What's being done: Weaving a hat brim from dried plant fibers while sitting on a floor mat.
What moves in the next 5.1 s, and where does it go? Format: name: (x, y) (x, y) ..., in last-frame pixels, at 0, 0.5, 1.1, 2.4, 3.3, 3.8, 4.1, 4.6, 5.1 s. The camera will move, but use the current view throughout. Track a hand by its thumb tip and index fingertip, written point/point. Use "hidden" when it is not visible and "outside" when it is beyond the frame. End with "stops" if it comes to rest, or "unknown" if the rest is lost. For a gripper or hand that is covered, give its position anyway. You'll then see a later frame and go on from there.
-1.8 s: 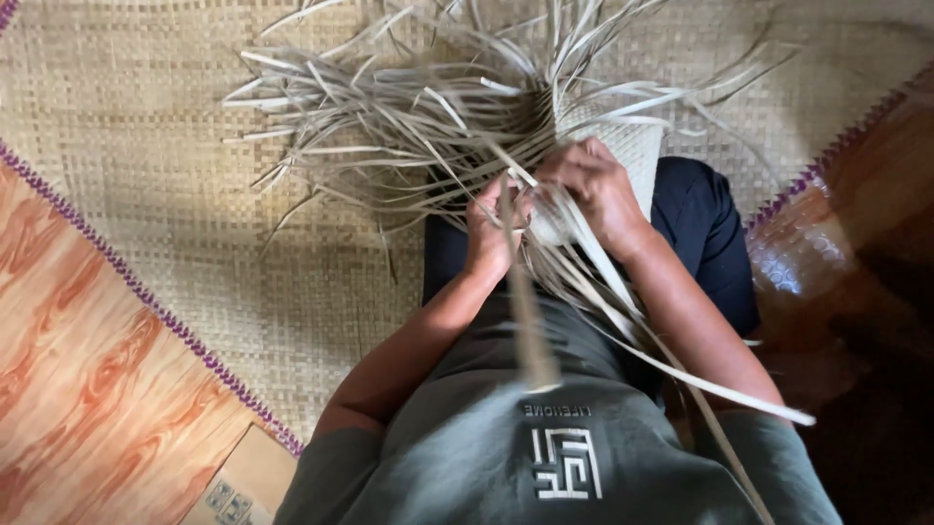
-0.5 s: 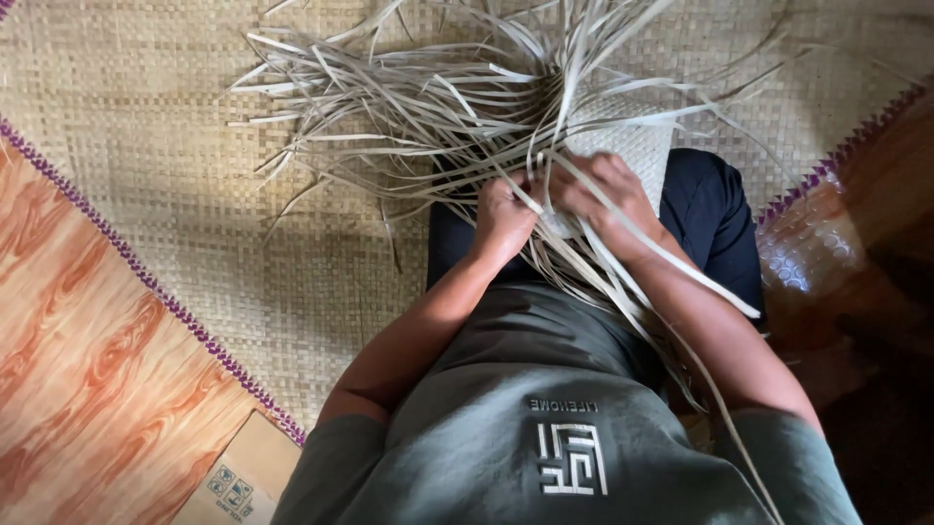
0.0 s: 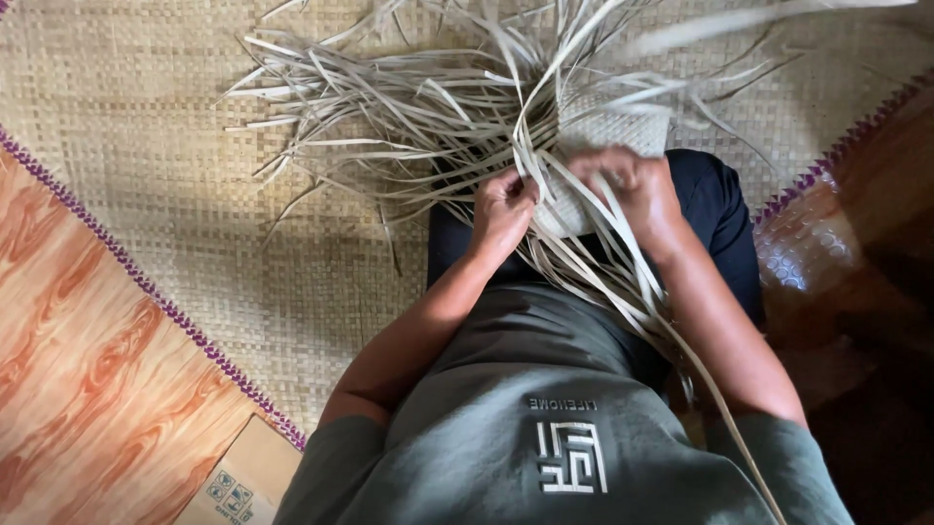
partly woven straw hat with loose fiber strips: (569, 146) (567, 149) (569, 146) (596, 167) (581, 157) (583, 163) (584, 164) (568, 155) (570, 148)
left hand: (536, 188)/(543, 201) (554, 186)/(557, 200) (560, 192)/(559, 212) (580, 202)/(577, 205) (562, 201)/(555, 232) (581, 196)/(579, 202) (570, 207)/(561, 189) (556, 199)/(546, 190) (560, 189)/(546, 174)
right hand: (573, 184)/(565, 171) (567, 174)/(564, 168) (568, 164)/(563, 157) (763, 305)/(762, 296) (578, 109)/(592, 81) (593, 248)/(602, 252) (580, 250)/(587, 261) (632, 151)/(625, 149) (586, 167)/(587, 162)

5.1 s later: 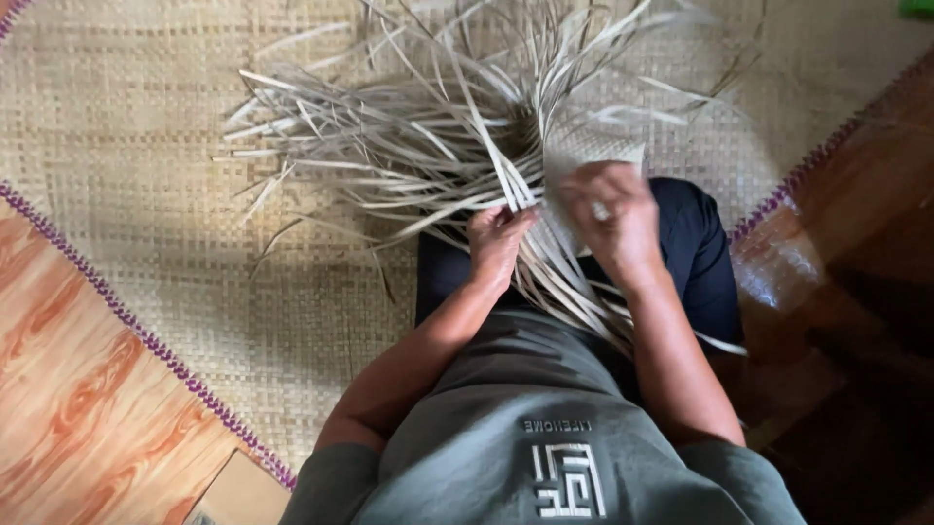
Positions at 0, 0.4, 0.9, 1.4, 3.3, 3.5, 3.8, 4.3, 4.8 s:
partly woven straw hat with loose fiber strips: (552, 175) (541, 177) (553, 179) (546, 181) (528, 177) (534, 175) (545, 174) (542, 179) (539, 180)
left hand: (544, 214)/(530, 200) (532, 208)/(521, 181) (524, 204)/(525, 164) (535, 200)/(522, 182) (54, 422)/(52, 403) unknown
right hand: (568, 195)/(569, 190) (533, 202)/(536, 196) (476, 222)/(474, 219) (486, 225)/(473, 223) (557, 225)/(556, 221) (556, 221)/(555, 221) (561, 222)/(561, 218) (584, 176)/(575, 164) (580, 223)/(575, 159)

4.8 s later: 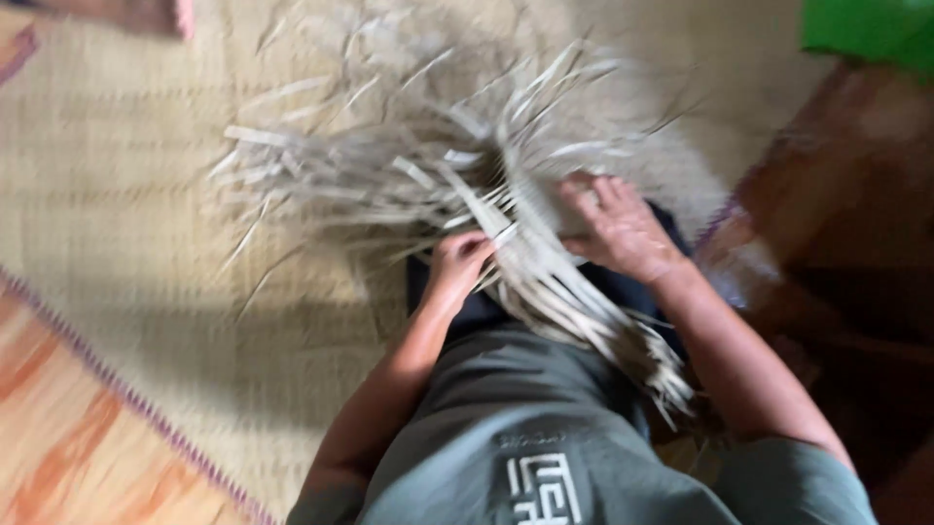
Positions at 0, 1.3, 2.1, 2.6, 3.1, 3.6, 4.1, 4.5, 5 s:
left hand: (491, 246)/(493, 243) (487, 244)/(486, 244) (490, 236)/(499, 232) (500, 242)/(503, 238) (497, 231)/(493, 222) (500, 233)/(501, 229) (495, 228)/(497, 229) (501, 231)/(501, 239) (502, 236)/(502, 237)
right hand: (567, 246)/(558, 186) (493, 239)/(491, 226) (498, 244)/(501, 246) (479, 218)/(474, 210) (508, 251)/(511, 242) (482, 212)/(471, 201) (503, 250)/(509, 250) (491, 226)/(499, 218) (503, 210)/(500, 202)

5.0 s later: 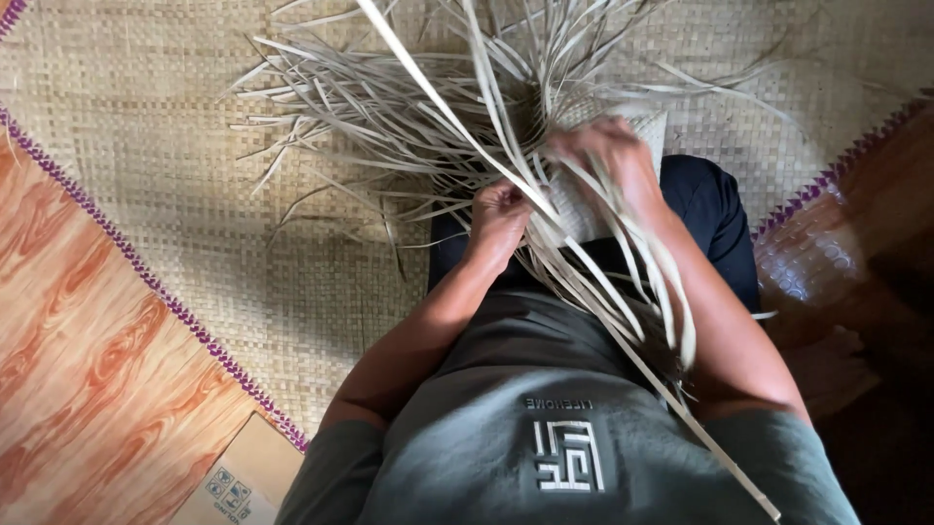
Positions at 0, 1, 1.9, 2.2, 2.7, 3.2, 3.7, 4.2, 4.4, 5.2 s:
partly woven straw hat with loose fiber strips: (565, 155) (577, 154) (561, 139) (567, 143) (571, 152) (588, 144) (579, 153) (575, 157) (586, 149) (577, 148)
left hand: (542, 189)/(542, 190) (371, 52)/(369, 50) (550, 155)/(551, 163) (560, 175)/(550, 163) (556, 185)/(555, 181) (492, 218)/(494, 212) (284, 340)/(286, 334) (439, 250)/(450, 236) (457, 254)/(464, 246) (436, 281)/(443, 282)
right hand: (549, 159)/(547, 151) (796, 313)/(785, 312) (566, 221)/(575, 217) (594, 220)/(602, 215) (561, 191)/(558, 180) (617, 183)/(615, 165) (485, 232)/(480, 226) (482, 232)/(492, 234) (493, 218)/(492, 217) (648, 156)/(641, 155)

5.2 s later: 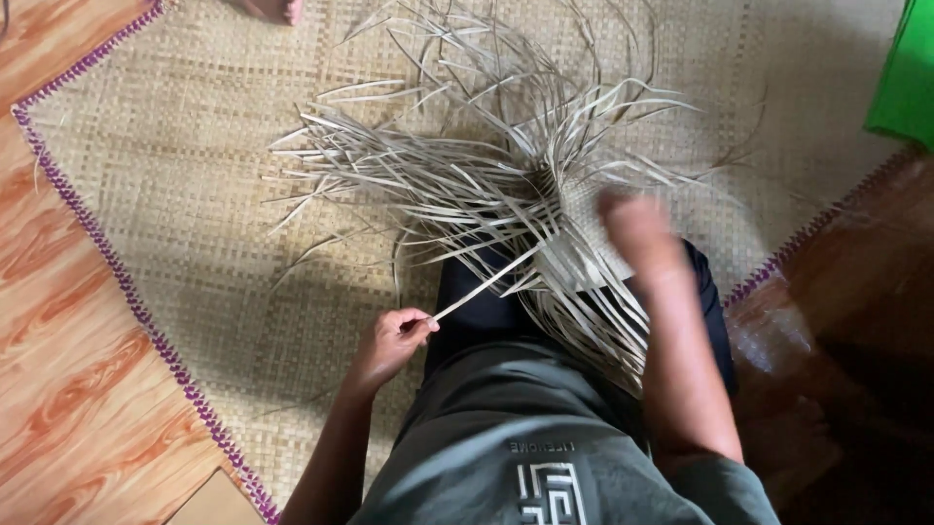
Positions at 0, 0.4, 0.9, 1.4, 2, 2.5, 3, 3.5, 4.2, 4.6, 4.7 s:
partly woven straw hat with loose fiber strips: (562, 222) (569, 217) (575, 217) (576, 215) (574, 238) (573, 238) (575, 235) stops
left hand: (430, 329)/(436, 332) (424, 327)/(427, 323) (545, 223)/(544, 233) (571, 212)/(569, 217) (554, 253)/(555, 236) (547, 261)/(544, 254) (544, 256)/(535, 246) (522, 274)/(519, 253) (536, 254)/(537, 265) (534, 262)/(537, 270) (536, 262)/(536, 269)
right hand: (621, 234)/(615, 232) (507, 274)/(504, 269) (610, 266)/(616, 264) (560, 301)/(583, 297) (733, 436)/(787, 386) (546, 256)/(544, 241) (519, 268)/(519, 262) (545, 256)/(536, 250) (575, 272)/(570, 231) stops

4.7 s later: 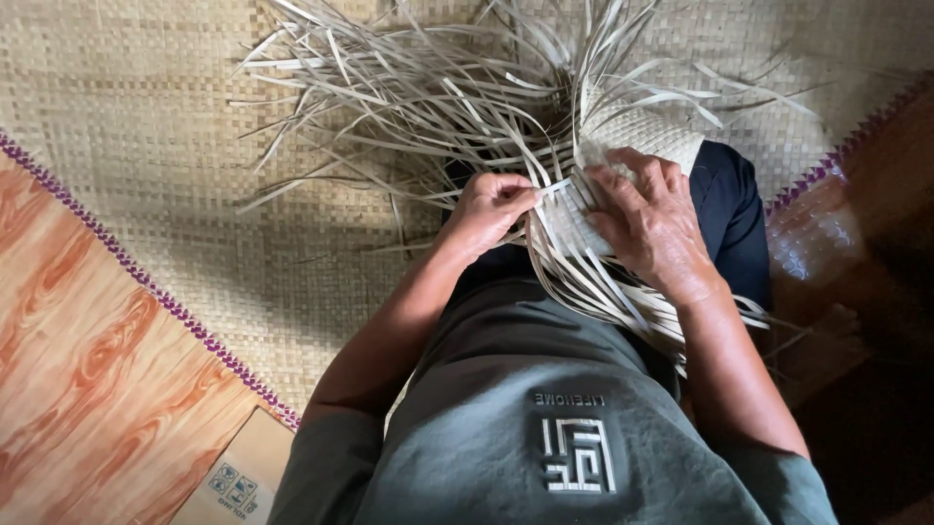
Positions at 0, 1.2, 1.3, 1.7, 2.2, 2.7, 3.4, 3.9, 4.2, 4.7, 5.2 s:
left hand: (538, 201)/(539, 211) (536, 202)/(543, 196) (536, 201)/(543, 192) (539, 198)/(547, 193) (548, 193)/(548, 187) (548, 189)/(547, 175) (557, 198)/(562, 204) (546, 199)/(548, 195) (559, 198)/(563, 212) (554, 188)/(556, 191) (510, 113)/(518, 108)
right hand: (591, 217)/(585, 166) (553, 178)/(547, 174) (553, 178)/(548, 172) (559, 215)/(541, 204) (547, 163)/(531, 148) (560, 147)/(555, 138) (556, 151)/(548, 145) (582, 215)/(572, 207) (583, 219)/(570, 211) (616, 179)/(608, 150) (563, 283)/(567, 276)

